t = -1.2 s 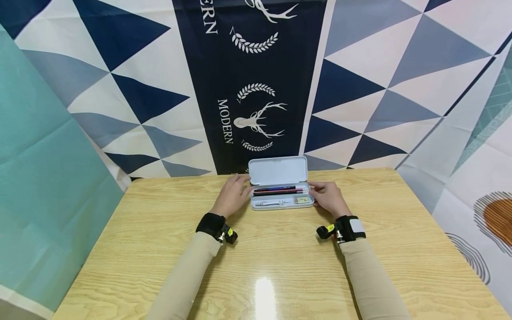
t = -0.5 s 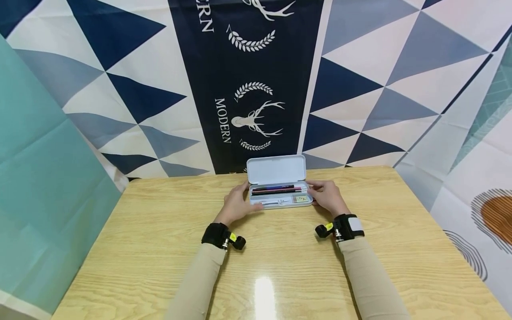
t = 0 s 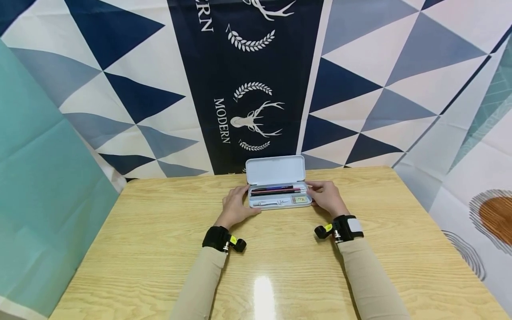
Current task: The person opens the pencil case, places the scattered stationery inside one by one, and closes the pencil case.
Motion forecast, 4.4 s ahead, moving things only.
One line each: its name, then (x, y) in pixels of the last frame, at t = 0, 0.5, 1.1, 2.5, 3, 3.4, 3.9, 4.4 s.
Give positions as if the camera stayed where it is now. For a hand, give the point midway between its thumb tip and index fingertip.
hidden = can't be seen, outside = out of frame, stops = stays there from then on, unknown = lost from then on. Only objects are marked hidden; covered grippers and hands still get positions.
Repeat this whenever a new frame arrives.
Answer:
right hand: (316, 186) (316, 184) (298, 160) (284, 174) (284, 185) (286, 199) stops

